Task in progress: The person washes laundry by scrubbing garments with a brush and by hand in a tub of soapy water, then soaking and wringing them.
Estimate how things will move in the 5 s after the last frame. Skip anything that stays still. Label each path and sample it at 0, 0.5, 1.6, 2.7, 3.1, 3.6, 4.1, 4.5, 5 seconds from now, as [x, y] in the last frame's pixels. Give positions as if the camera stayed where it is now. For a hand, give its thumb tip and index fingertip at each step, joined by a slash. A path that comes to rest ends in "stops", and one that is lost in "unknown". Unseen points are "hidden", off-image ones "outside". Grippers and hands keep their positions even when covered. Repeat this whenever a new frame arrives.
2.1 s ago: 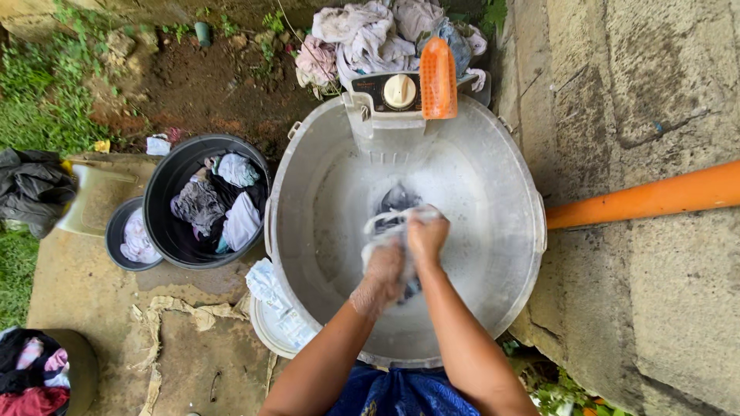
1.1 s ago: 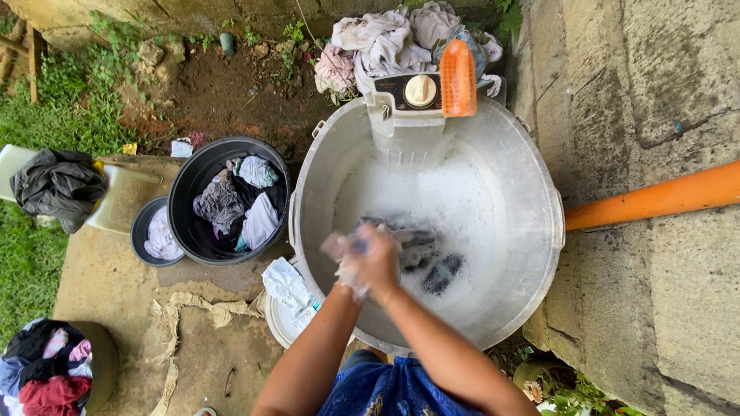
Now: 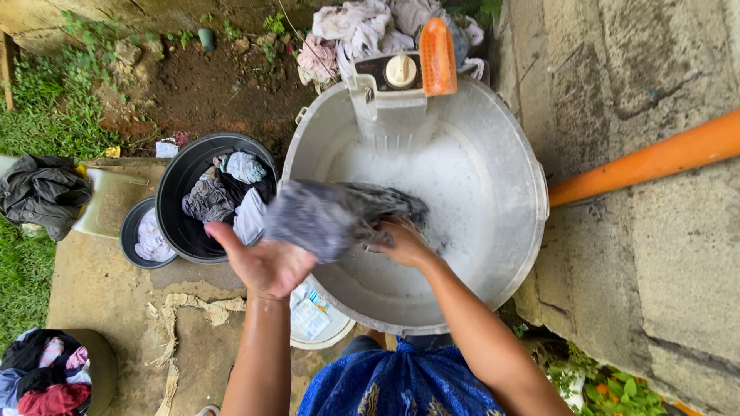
dark grey-blue garment: [338, 215] [380, 239] [381, 228] [387, 178] [378, 205] [374, 240] [389, 213] [418, 162] [384, 184]
left hand: [220, 233]/[311, 199] [362, 240]/[365, 247] [376, 232]/[386, 236] [188, 198]/[283, 168] [291, 196]/[387, 180] [374, 208]/[386, 201] [366, 172]/[377, 189] [413, 211]/[401, 208] [342, 163]/[376, 161]
right hand: [368, 252]/[374, 222] [377, 202]/[377, 208] [388, 204]/[387, 208] [615, 58]/[611, 82] [394, 250]/[394, 225] [353, 249]/[358, 234] [391, 183]/[404, 188] [432, 91]/[430, 99] [404, 216]/[423, 198]

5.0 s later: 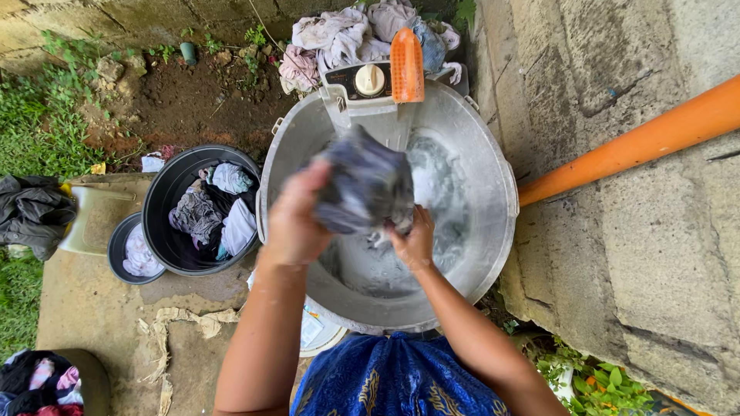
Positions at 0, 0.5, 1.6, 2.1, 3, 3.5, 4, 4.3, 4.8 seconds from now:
dark grey-blue garment: [364, 185] [383, 216] [351, 202] [325, 233] [367, 225] [350, 215] [364, 230] [373, 211] [350, 197]
left hand: [319, 166]/[353, 163] [373, 216]/[384, 210] [217, 232]/[253, 198] [200, 244]/[263, 225] [304, 205]/[355, 204] [258, 207]/[345, 185] [362, 224]/[377, 223] [362, 192]/[379, 207] [366, 182]/[370, 187]
right hand: [387, 216]/[405, 198] [385, 189]/[388, 193] [487, 102]/[490, 113] [377, 262]/[378, 235] [406, 166]/[404, 171] [377, 233]/[385, 217] [356, 206]/[363, 214] [365, 195]/[373, 211] [356, 169]/[360, 145]

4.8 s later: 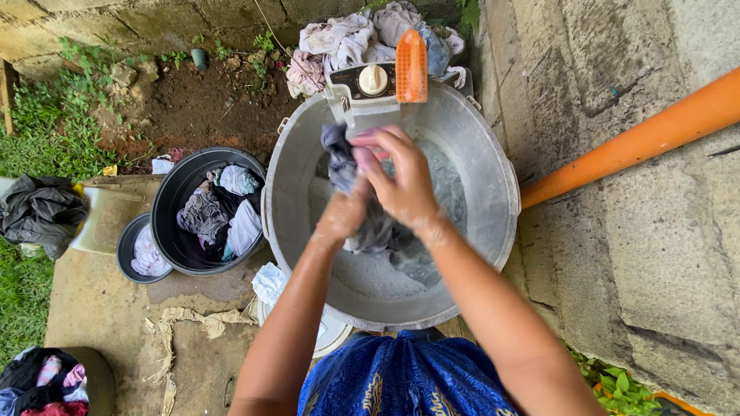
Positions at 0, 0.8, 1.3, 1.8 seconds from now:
dark grey-blue garment: [353, 191] [382, 226] [372, 203] [362, 185]
left hand: [369, 177]/[374, 183] [377, 207]/[390, 212] [258, 209]/[272, 204] [282, 212]/[312, 210]
right hand: [359, 161]/[363, 138] [379, 192]/[384, 194] [551, 96]/[557, 116] [414, 158]/[413, 133]

